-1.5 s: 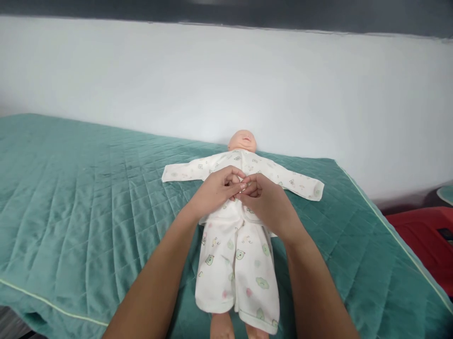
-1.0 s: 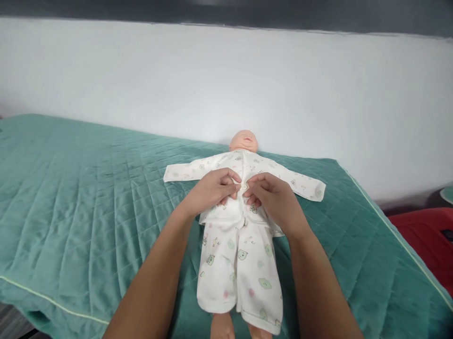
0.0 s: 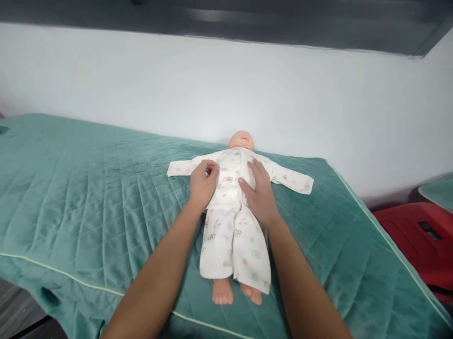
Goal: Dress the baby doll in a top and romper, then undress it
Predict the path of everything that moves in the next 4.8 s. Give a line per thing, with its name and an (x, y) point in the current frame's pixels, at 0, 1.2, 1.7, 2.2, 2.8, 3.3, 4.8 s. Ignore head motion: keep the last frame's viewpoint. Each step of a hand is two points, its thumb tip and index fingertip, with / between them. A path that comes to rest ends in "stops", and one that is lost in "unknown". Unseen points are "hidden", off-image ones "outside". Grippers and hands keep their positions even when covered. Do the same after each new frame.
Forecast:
white printed baby pants: (235, 243) (235, 243) (235, 243) (235, 243) (232, 237) (232, 250) (241, 263)
left hand: (216, 167)/(217, 168) (166, 173)/(169, 163) (174, 187)/(177, 173) (204, 213)/(204, 208) (198, 272)/(204, 265) (201, 286)/(205, 285) (233, 302)/(239, 289)
right hand: (244, 178)/(248, 162) (298, 187)/(312, 178) (287, 197)/(293, 182) (269, 236)/(261, 217) (238, 279)/(226, 271) (239, 290)/(234, 297) (269, 304)/(268, 298)

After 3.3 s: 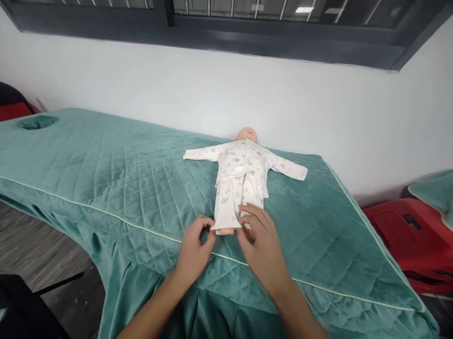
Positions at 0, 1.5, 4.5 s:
left hand: (214, 226)/(217, 226) (236, 235)/(241, 226) (159, 290)/(150, 259)
right hand: (241, 224)/(237, 227) (261, 241)/(261, 236) outside/(172, 265)

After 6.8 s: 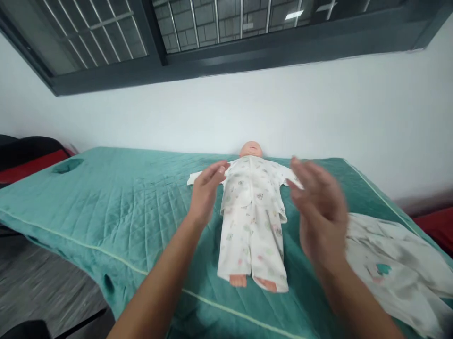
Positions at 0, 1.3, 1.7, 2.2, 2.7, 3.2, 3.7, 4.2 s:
left hand: (225, 164)/(230, 161) (250, 161)/(256, 161) (251, 164)/(254, 164) (253, 168)/(256, 168) (248, 175)/(252, 177) (250, 180)/(254, 181) (252, 184)/(252, 183) (253, 183)/(258, 182)
right hand: (293, 186)/(301, 165) (254, 167)/(254, 159) (254, 175)/(253, 166) (255, 174)/(256, 167) (258, 176)/(258, 175) (253, 182)/(258, 179) (253, 181)/(258, 179) (258, 176)/(259, 177)

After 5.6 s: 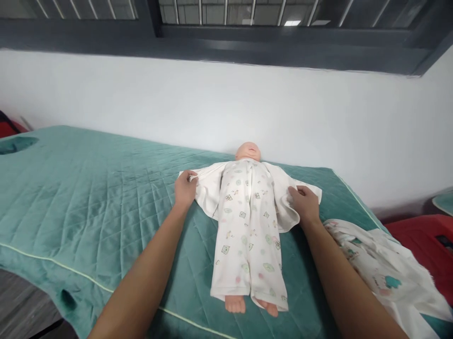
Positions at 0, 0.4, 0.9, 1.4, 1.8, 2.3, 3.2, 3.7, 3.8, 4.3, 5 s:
white printed baby top: (211, 188) (219, 182) (214, 198) (212, 187) (209, 193) (212, 191) (215, 193) (216, 193) (213, 192) (281, 198) (283, 203)
left hand: (196, 179)/(197, 176) (211, 180)/(217, 173) (216, 173)/(222, 164) (203, 170)/(204, 167) (204, 169)/(205, 167) (204, 169)/(206, 165) (207, 173)/(208, 166) (207, 174)/(208, 167) (205, 174)/(207, 166) (208, 173)/(210, 164) (274, 183)/(274, 182)
right hand: (290, 188)/(290, 190) (284, 186)/(283, 175) (274, 179)/(270, 169) unknown

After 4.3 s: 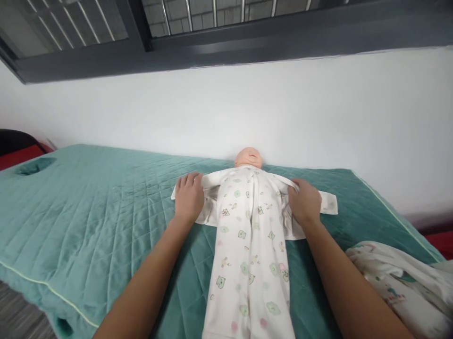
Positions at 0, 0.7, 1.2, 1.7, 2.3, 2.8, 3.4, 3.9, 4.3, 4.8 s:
white printed baby pants: (250, 250) (250, 250) (250, 250) (250, 250) (250, 250) (250, 250) (235, 250) (237, 250) (238, 253) (236, 261)
baby doll: (250, 217) (246, 216) (242, 215) (238, 216) (235, 218) (242, 218) (233, 215) stops
left hand: (203, 185)/(207, 174) (280, 192)/(280, 190) (276, 192)/(279, 190) (273, 181)/(275, 177) (269, 180)/(272, 175) (277, 185)/(276, 179) (233, 180)/(231, 171) (235, 181)/(230, 171) (235, 183)/(230, 175) (235, 182)/(231, 184)
right hand: (292, 186)/(290, 180) (289, 185)/(289, 182) (298, 186)/(295, 185) (302, 184)/(300, 185) (310, 186)/(310, 178) (292, 181)/(291, 173) (248, 194)/(250, 177) (234, 189)/(238, 170) (230, 191)/(240, 168) (230, 193)/(239, 180)

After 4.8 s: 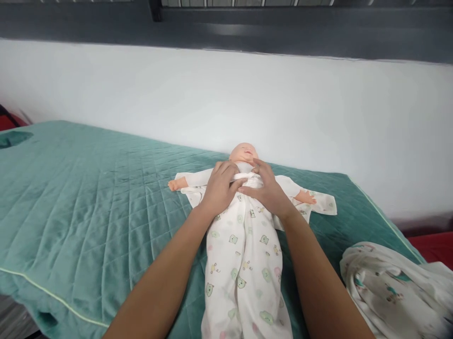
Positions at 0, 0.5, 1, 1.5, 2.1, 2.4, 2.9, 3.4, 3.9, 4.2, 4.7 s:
white printed baby pants: (243, 257) (244, 268) (245, 273) (246, 279) (247, 269) (246, 259) (250, 273) (252, 283) (249, 261) (251, 267) (247, 273)
left hand: (244, 177)/(240, 178) (243, 185)/(237, 186) (229, 196)/(221, 202) (217, 208)/(217, 209) (217, 207)/(220, 197) (220, 199)/(225, 188) (218, 237)/(225, 230) (235, 219)/(229, 210) (230, 207)/(228, 212) (234, 237)/(225, 243) (238, 246)/(226, 235)
right hand: (239, 188)/(248, 175) (247, 189)/(255, 195) (259, 198)/(273, 214) (265, 214)/(285, 228) (264, 225)/(266, 216) (263, 212)/(265, 213) (270, 218)/(278, 228) (266, 240)/(269, 253) (261, 223)/(269, 237) (267, 224)/(276, 237) (265, 276)/(273, 285)

